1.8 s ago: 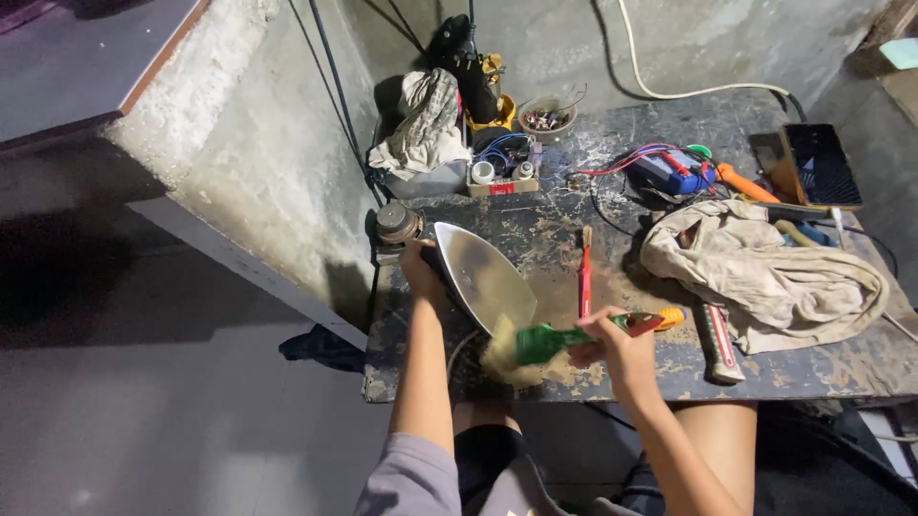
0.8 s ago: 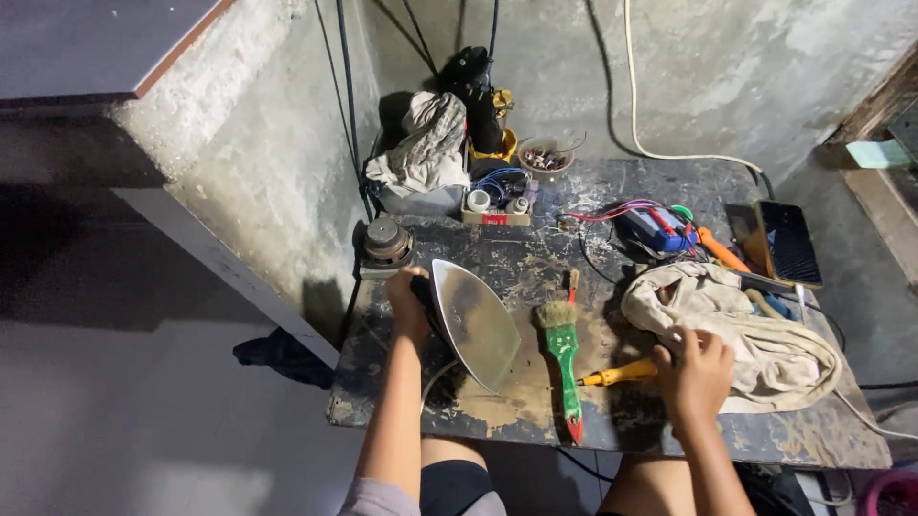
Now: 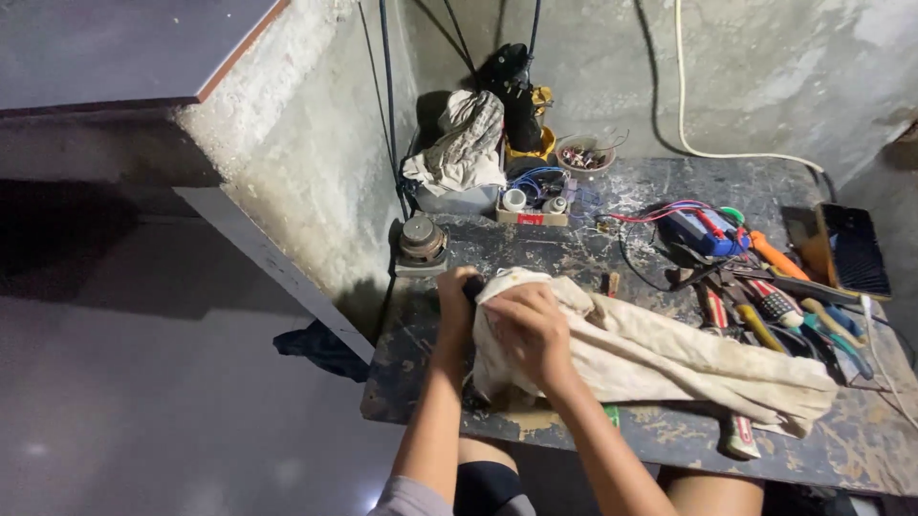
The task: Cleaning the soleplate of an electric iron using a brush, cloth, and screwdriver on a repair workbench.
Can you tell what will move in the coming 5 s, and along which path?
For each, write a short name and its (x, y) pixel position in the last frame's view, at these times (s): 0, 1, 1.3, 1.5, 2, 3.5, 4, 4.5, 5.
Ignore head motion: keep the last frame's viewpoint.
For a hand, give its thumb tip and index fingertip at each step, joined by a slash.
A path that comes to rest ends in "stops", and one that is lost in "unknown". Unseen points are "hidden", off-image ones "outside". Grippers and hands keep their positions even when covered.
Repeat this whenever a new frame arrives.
electric iron with metal soleplate: (476, 298) (479, 394) (473, 305) (478, 308) (491, 325) (489, 364) (482, 360) (478, 357) (512, 354)
long stained beige cloth: (645, 355) (648, 360) (657, 370) (672, 377) (683, 389) (664, 373) (664, 371) (648, 367) (679, 377)
left hand: (468, 272)/(479, 279) (467, 287)/(475, 303) (468, 287)/(479, 299) (480, 285)/(488, 301) (494, 289)/(497, 302) (447, 293)/(458, 309) (445, 288)/(456, 307) (456, 285)/(468, 301) (480, 278)/(493, 295)
right hand: (495, 316)/(488, 312) (513, 349)/(509, 317) (537, 361)/(537, 329) (543, 350)/(555, 320) (515, 318)/(504, 308) (541, 362)/(542, 351) (507, 326)/(507, 324) (479, 321)/(479, 318) (555, 362)/(555, 355)

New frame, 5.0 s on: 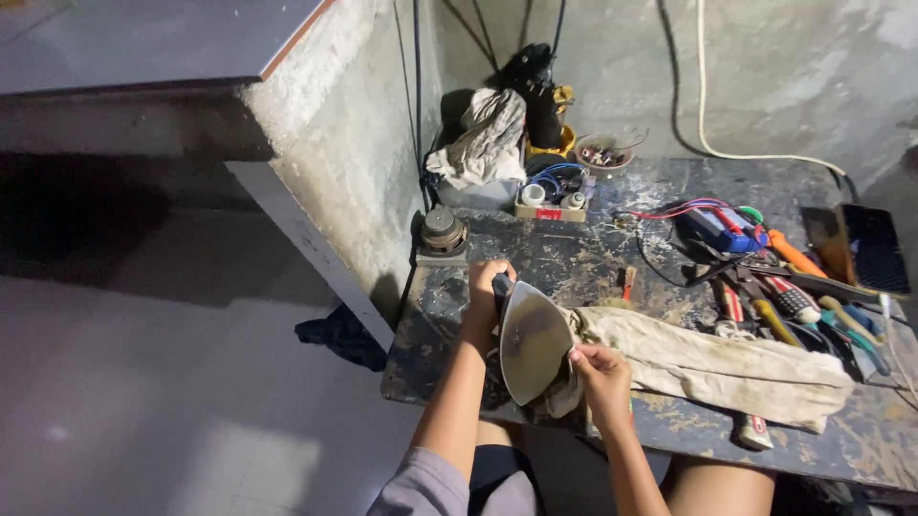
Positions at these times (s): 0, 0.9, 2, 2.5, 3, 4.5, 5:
electric iron with metal soleplate: (531, 340) (551, 338) (558, 337) (572, 333) (568, 328) (562, 324) (522, 308)
long stained beige cloth: (696, 365) (712, 342) (656, 334) (682, 341) (709, 349) (705, 370) (721, 368)
left hand: (501, 265)/(513, 282) (547, 259)/(548, 277) (546, 263)/(531, 282) (551, 266)/(542, 286) (546, 264)/(528, 280) (530, 260)/(531, 274) (473, 261)/(473, 274)
right hand: (572, 350)/(572, 344) (570, 292)/(559, 297) (762, 334)/(766, 339) unknown

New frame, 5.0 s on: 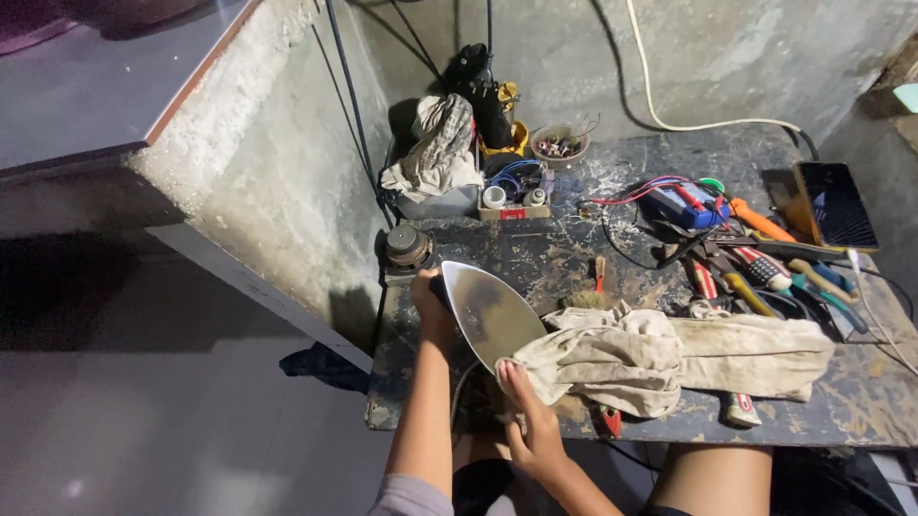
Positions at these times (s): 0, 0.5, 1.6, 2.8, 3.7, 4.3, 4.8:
electric iron with metal soleplate: (489, 314) (440, 319) (471, 339) (476, 325) (484, 322) (492, 324) (452, 320)
green paintbrush with red tip: (610, 416) (610, 416) (610, 416) (600, 385) (634, 345) (552, 291) (546, 350)
long stained beige cloth: (663, 358) (633, 349) (700, 352) (738, 355) stops
left hand: (434, 273)/(436, 287) (406, 279)/(413, 292) (402, 289)/(414, 289) (412, 285)/(422, 287) (427, 275)/(439, 280) (453, 274)/(456, 282) (441, 276)/(449, 288)
right hand: (513, 416)/(509, 371) (473, 335)/(471, 296) (641, 322)/(657, 284) (590, 418)/(623, 403) (640, 339)/(639, 341) (535, 286)/(535, 284) (537, 357)/(540, 354)

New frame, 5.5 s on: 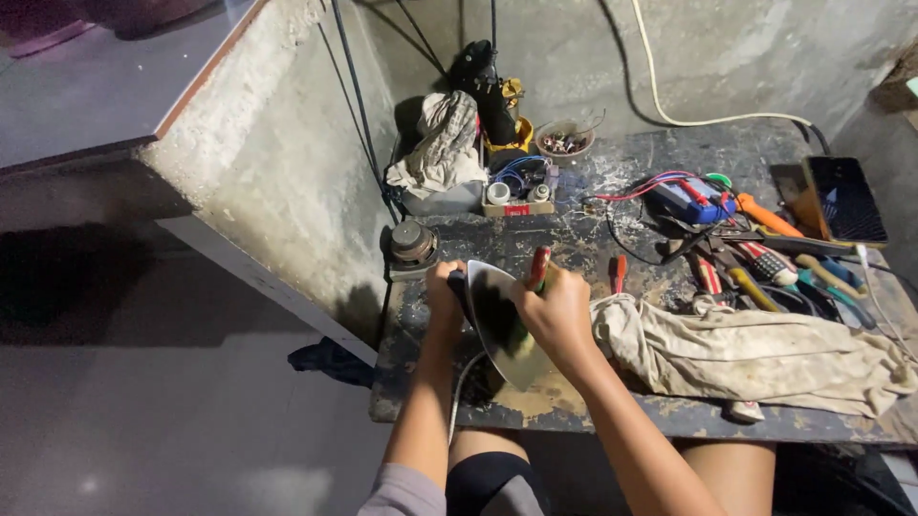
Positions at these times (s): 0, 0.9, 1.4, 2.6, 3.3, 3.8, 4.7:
electric iron with metal soleplate: (499, 322) (485, 326) (496, 325) (507, 325) (466, 315) (470, 328) (480, 326)
green paintbrush with red tip: (532, 294) (589, 341) (524, 306) (574, 329) (597, 300) (570, 311) (570, 311)
left hand: (454, 264)/(465, 275) (440, 270)/(450, 284) (451, 267)/(463, 272) (464, 258)/(470, 274) (403, 272)/(419, 279) (410, 277)/(421, 284) (417, 282)/(438, 277)
right hand: (520, 286)/(535, 301) (591, 334)/(592, 336) (531, 308)/(531, 306) (567, 336)/(571, 337) (593, 328)/(592, 302) (534, 387)/(500, 339) (541, 412)/(510, 373)

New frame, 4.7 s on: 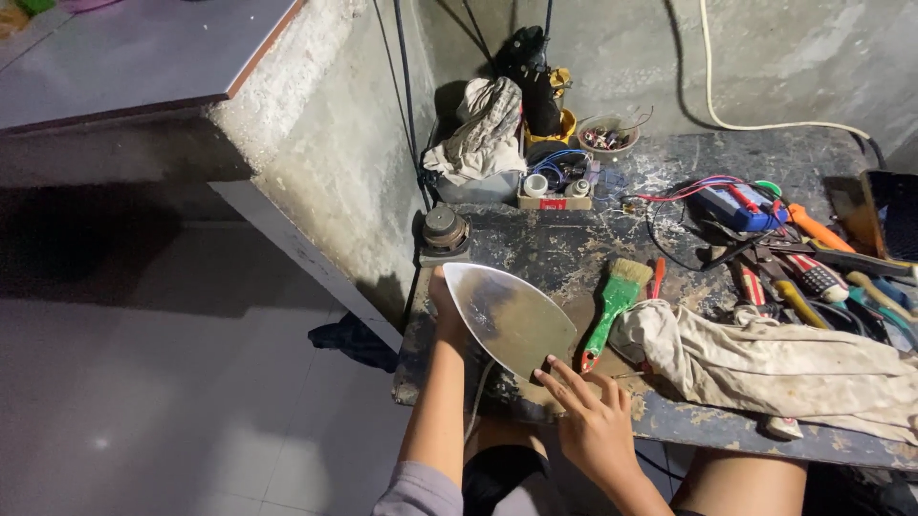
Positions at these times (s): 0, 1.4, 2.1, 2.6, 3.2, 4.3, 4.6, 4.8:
green paintbrush with red tip: (610, 311) (623, 299) (570, 309) (630, 349) (572, 334) (587, 371) (559, 302) (590, 324)
left hand: (448, 269)/(470, 265) (456, 267)/(464, 278) (473, 260)/(474, 273) (438, 271)/(459, 262) (443, 270)/(451, 271) (443, 276)/(459, 276) (468, 264)/(478, 279) (455, 263)/(469, 274)
right hand: (570, 410)/(543, 368) (604, 343)/(591, 324) (620, 326)/(630, 351) (639, 347)/(638, 369) (614, 314)/(623, 346) (599, 339)/(614, 371) (611, 318)/(615, 345) (623, 318)/(628, 350)

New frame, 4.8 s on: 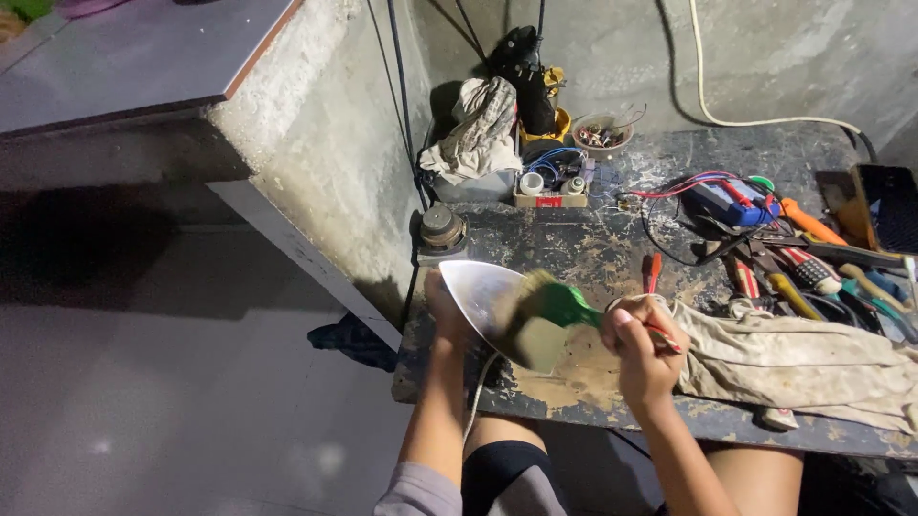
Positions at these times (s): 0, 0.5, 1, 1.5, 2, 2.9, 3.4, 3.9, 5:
electric iron with metal soleplate: (498, 311) (518, 325) (498, 314) (521, 325) (532, 331) (519, 309) (534, 307) (548, 310) (520, 304)
green paintbrush with red tip: (585, 312) (552, 295) (601, 324) (583, 356) (591, 319) (641, 366) (629, 374) (613, 342) (581, 353)
left hand: (454, 258)/(468, 269) (456, 262)/(460, 276) (443, 263)/(460, 262) (467, 264)/(469, 281) (481, 258)/(491, 268) (465, 260)/(464, 270) (484, 253)/(495, 264) (513, 258)/(521, 261) (473, 265)/(471, 279)
right hand: (618, 308)/(624, 339) (628, 292)/(633, 315) (602, 295)/(602, 306) (622, 317)/(629, 340) (667, 326)/(667, 354) (682, 339)/(684, 368) (675, 364)/(678, 380) (693, 356)/(686, 390) (656, 361)/(659, 388)

